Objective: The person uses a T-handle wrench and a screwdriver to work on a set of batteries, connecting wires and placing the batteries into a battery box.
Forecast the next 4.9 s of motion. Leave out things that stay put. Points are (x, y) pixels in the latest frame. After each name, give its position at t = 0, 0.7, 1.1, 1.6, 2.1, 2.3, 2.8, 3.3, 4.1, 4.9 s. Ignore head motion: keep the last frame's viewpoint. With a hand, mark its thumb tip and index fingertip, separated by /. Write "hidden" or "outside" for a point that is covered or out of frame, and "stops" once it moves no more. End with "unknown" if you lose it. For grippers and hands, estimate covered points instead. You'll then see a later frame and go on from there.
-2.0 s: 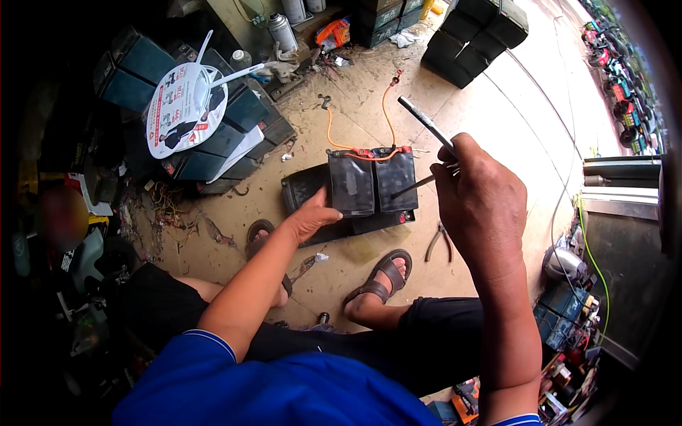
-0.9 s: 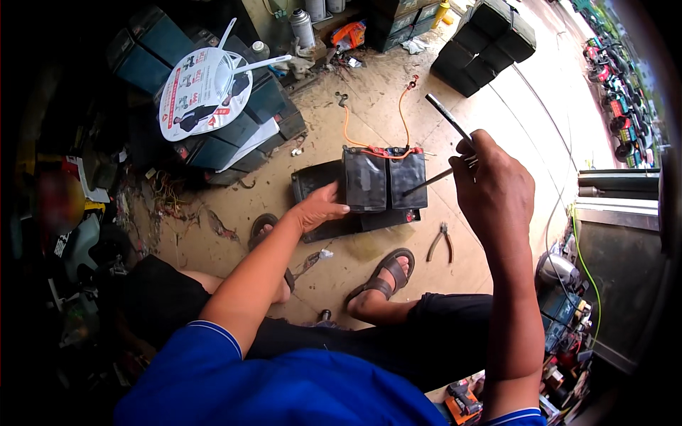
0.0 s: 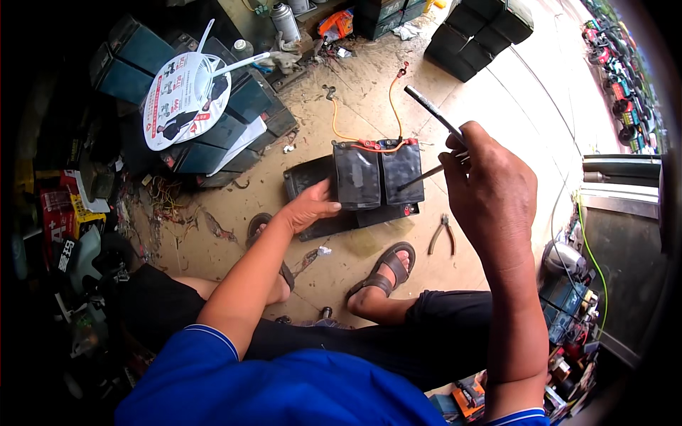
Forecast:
metal T-handle wrench: (445, 153) (444, 152) (445, 149) (446, 151) (427, 154) (426, 155) (429, 153) (431, 154) (427, 138) (401, 96)
left hand: (342, 207)/(345, 176) (342, 208)/(345, 176) (340, 207)/(342, 176) (343, 206)/(344, 175) (340, 201)/(335, 178) (335, 196)/(323, 181) (323, 176)/(318, 157) (368, 143)/(370, 125) (388, 172)/(391, 153) (391, 200)/(396, 165)
right hand: (453, 158)/(463, 150) (454, 159)/(463, 151) (457, 154)/(463, 156) (452, 158)/(461, 151) (439, 148)/(446, 140) (437, 139)/(448, 130) (437, 144)/(449, 135) (438, 150)/(448, 143) (434, 138)/(442, 139) (408, 85)/(410, 76)

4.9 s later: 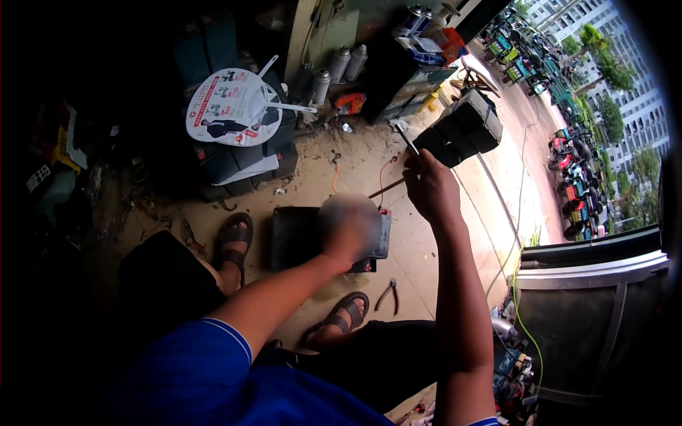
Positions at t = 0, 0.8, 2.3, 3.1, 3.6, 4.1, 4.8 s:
metal T-handle wrench: (403, 177) (389, 181) (377, 193) (386, 172) (401, 181) (437, 187) (459, 209)
orange wire with dark terminal: (336, 179) (336, 179) (336, 179) (336, 179) (336, 179) (330, 198) (323, 226)
left hand: (358, 257)/(370, 230) (356, 250)/(374, 231) (365, 206)/(363, 204) (361, 199)/(361, 185) (352, 209)/(350, 205) (359, 212)/(358, 210) (340, 209)/(341, 206)
right hand: (410, 171)/(412, 165) (408, 167)/(408, 162) (372, 192)/(378, 170) (384, 175)/(381, 165) (424, 167)/(419, 153) (486, 178)/(468, 152) (519, 198)/(506, 195)

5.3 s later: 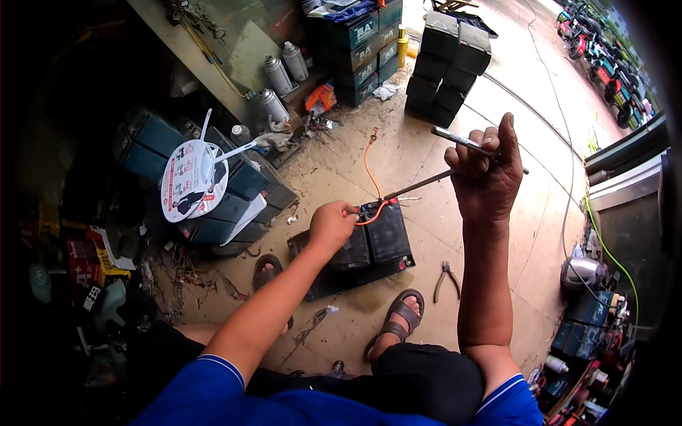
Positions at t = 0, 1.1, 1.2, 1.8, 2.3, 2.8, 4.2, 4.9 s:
metal T-handle wrench: (439, 177) (434, 194) (424, 197) (414, 192) (394, 181) (393, 165) (358, 169) (387, 165)
orange wire with dark terminal: hidden (186, 283) (167, 269) hidden hidden hidden hidden hidden
left hand: (355, 218)/(350, 211) (199, 277)/(203, 268) (172, 271)/(175, 261) (367, 215)/(374, 195) (370, 208)/(379, 203) (371, 202)/(376, 196) (384, 228)/(373, 196) (383, 198)/(382, 195)
right hand: (512, 117)/(495, 149) (503, 130)/(488, 159) (494, 129)/(478, 158) (447, 122)/(432, 162) (393, 124)/(383, 154) (382, 109)/(372, 131) (353, 139)/(334, 141) (366, 167)/(371, 134)

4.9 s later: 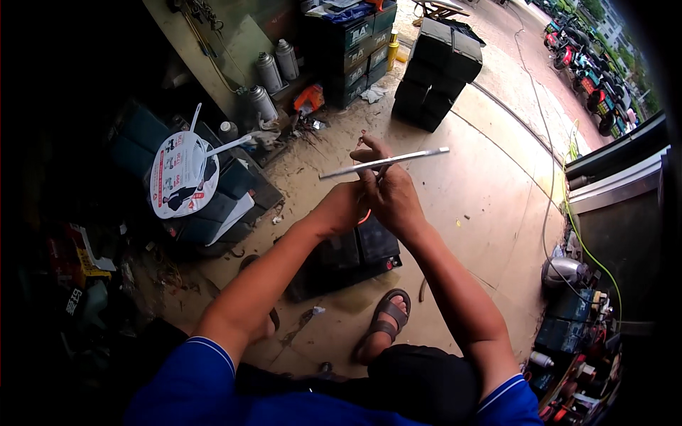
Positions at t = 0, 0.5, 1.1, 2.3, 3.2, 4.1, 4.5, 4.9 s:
metal T-handle wrench: (380, 166) (363, 159) (372, 165) (450, 162) (469, 225) (421, 226) (381, 205) (370, 202)
orange wire with red terminal: (359, 145) (359, 145) hidden (358, 168) (162, 285) hidden hidden hidden
left hand: (375, 199)/(373, 195) (361, 190)/(356, 182) (365, 214)/(360, 204) (366, 207)/(365, 201) (171, 280)/(166, 259) (339, 213)/(326, 208) stops
right hand: (362, 167)/(368, 135) (352, 173)/(348, 157) (363, 167)/(359, 154) (501, 137)/(493, 118) (549, 165)/(523, 155) (454, 199)/(435, 196) (386, 191)/(365, 186) (366, 192)/(347, 186)

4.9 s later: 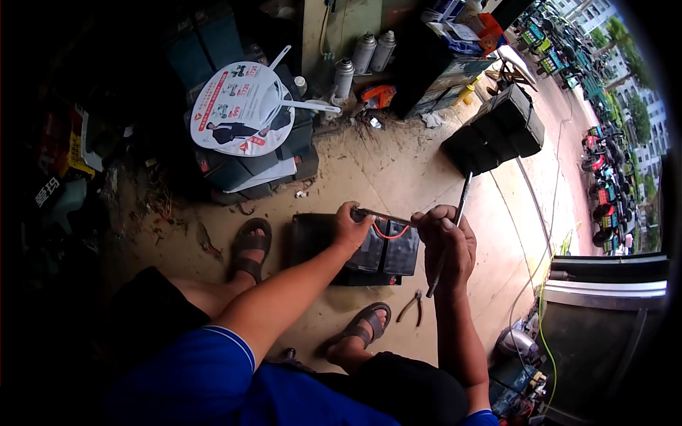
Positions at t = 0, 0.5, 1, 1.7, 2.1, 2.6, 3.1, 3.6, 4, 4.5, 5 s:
metal T-handle wrench: (418, 224) (419, 226) (393, 184) (412, 202) (414, 204) (381, 189) (392, 174) (357, 179) (367, 181) (365, 175) (372, 176)
left hand: (372, 216)/(359, 205) (372, 214)/(358, 204) (376, 214)/(358, 205) (378, 216)/(361, 204) (381, 213)/(359, 201) (386, 223)/(359, 202) (376, 213)/(368, 185) (369, 203)/(361, 196) (370, 199)/(362, 191) (368, 202)/(367, 195) (369, 199)/(368, 194)
right hand: (447, 223)/(433, 211) (447, 227)/(431, 219) (393, 170)/(394, 160) (422, 198)/(433, 182) (420, 199)/(431, 184) (386, 176)/(386, 161) (389, 160)/(380, 136) (368, 198)/(365, 180) (371, 190)/(373, 178) (366, 187)/(365, 172) (369, 190)/(369, 177)

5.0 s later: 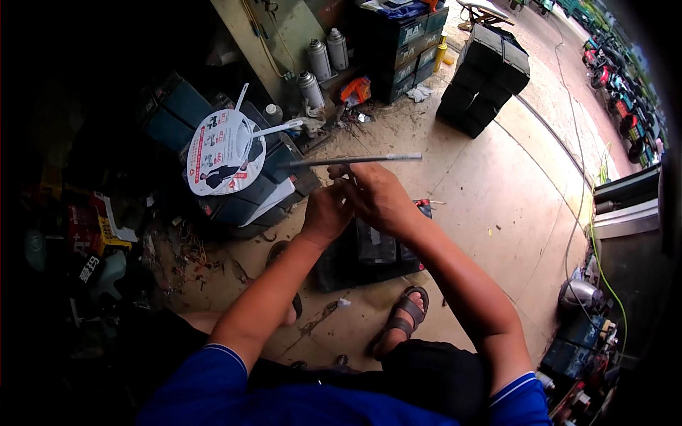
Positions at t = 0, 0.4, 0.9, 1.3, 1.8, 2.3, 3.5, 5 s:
metal T-handle wrench: (347, 170) (340, 176) (388, 164) (428, 160) (489, 167) (489, 173) (495, 197) (458, 173)
left hand: (357, 193)/(355, 189) (357, 192)/(351, 187) (364, 213)/(365, 203) (366, 196)/(368, 188) (371, 179)/(373, 172) (401, 163)/(408, 163) (422, 201)/(413, 199) (416, 211)/(422, 202)
right hand: (344, 185)/(339, 173) (343, 182)/(336, 172) (391, 149)/(382, 136) (494, 126)/(474, 112) (543, 151)/(539, 147) (540, 167)/(541, 163) (552, 174)/(541, 167) (466, 145)/(462, 144)

